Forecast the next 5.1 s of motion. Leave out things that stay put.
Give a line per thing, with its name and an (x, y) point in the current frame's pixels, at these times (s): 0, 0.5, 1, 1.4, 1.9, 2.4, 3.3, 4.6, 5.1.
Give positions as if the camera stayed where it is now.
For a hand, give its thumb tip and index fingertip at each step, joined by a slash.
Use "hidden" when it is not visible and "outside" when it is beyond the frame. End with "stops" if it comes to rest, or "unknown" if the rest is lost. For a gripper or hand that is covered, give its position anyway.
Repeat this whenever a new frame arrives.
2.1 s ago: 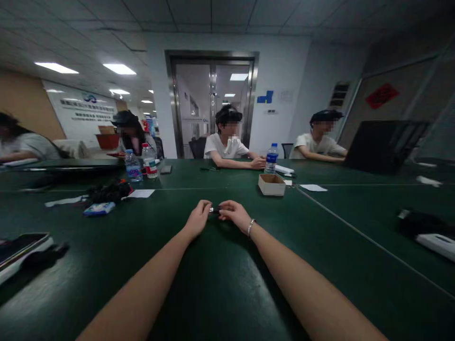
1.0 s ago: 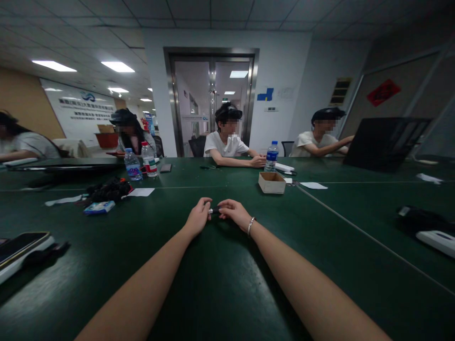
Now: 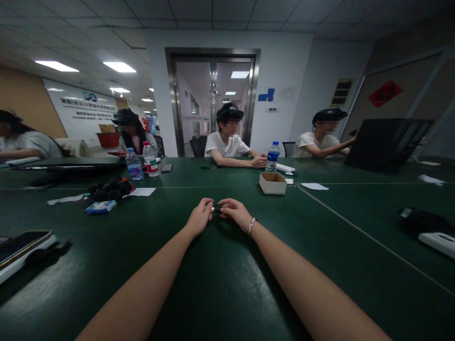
small black and silver connector: (215, 208) (215, 210) (217, 210) (216, 210) (218, 209) (217, 210) (218, 210) (317, 219) hidden
right hand: (221, 210)/(220, 205) (221, 211)/(219, 205) (221, 210)/(220, 205) (221, 211)/(220, 205) (221, 211)/(220, 205) (221, 211)/(220, 205) (217, 215)/(219, 207) (305, 218)/(312, 217) unknown

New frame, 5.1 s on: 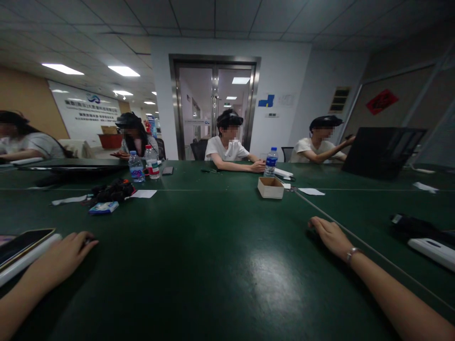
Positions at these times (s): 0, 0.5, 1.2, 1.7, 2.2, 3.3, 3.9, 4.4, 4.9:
small black and silver connector: (88, 241) (164, 216) (212, 222) (212, 222) hidden (214, 222) (213, 215) (217, 209) (216, 210)
left hand: (94, 242)/(93, 243) (171, 218)/(167, 219) (220, 219)/(220, 221) (215, 207)/(215, 211) unknown

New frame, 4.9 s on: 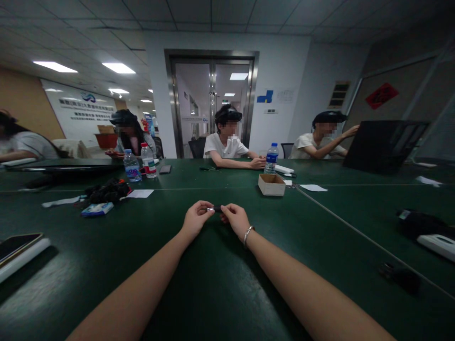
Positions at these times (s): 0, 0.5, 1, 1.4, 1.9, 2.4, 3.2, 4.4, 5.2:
left hand: (215, 212)/(211, 207) (213, 208)/(212, 211) (213, 211)/(211, 208) (214, 211)/(211, 207) (212, 207)/(210, 215) (215, 214)/(210, 211) (210, 206)/(212, 212) (213, 208)/(212, 221) (214, 210)/(213, 221)
right hand: (221, 206)/(222, 212) (219, 210)/(220, 214) (218, 211)/(219, 213) (218, 210)/(218, 213) (217, 211)/(216, 214) (217, 210)/(217, 215) (214, 219)/(221, 218) (215, 213)/(218, 209) (216, 214)/(218, 209)

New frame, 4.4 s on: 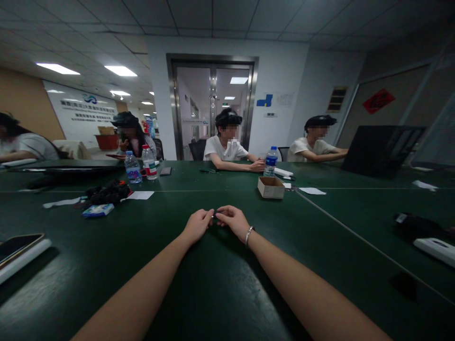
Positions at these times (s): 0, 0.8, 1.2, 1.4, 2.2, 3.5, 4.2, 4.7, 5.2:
left hand: (214, 210)/(212, 223) (214, 211)/(213, 223) (214, 212)/(213, 223) (214, 212)/(213, 223) (214, 212)/(213, 219) (212, 208)/(213, 224) (211, 208)/(212, 224) (215, 214)/(213, 213) (217, 216)/(214, 212)

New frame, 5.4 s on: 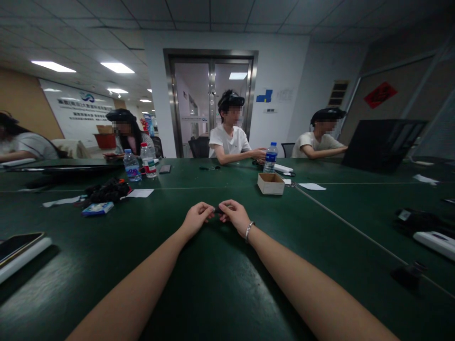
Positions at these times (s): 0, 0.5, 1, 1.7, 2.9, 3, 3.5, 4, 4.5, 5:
left hand: (214, 207)/(212, 211) (211, 205)/(209, 217) (214, 209)/(212, 210) (212, 209)/(210, 201) (212, 207)/(214, 205) stops

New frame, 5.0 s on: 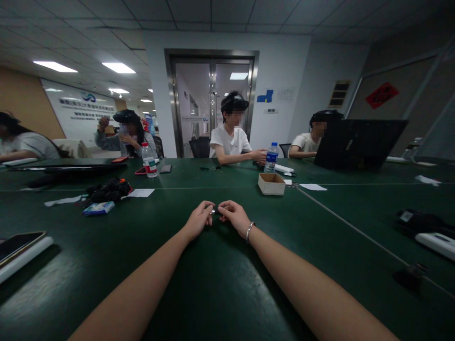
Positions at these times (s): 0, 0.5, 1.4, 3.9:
small black cap: (408, 278) (408, 278) (408, 278) (276, 222)
left hand: (213, 208)/(214, 206) (215, 209)/(214, 216) (211, 204)/(211, 213) unknown
right hand: (218, 208)/(220, 207) (218, 208)/(220, 207) (215, 214)/(218, 208) (278, 224)/(273, 224)

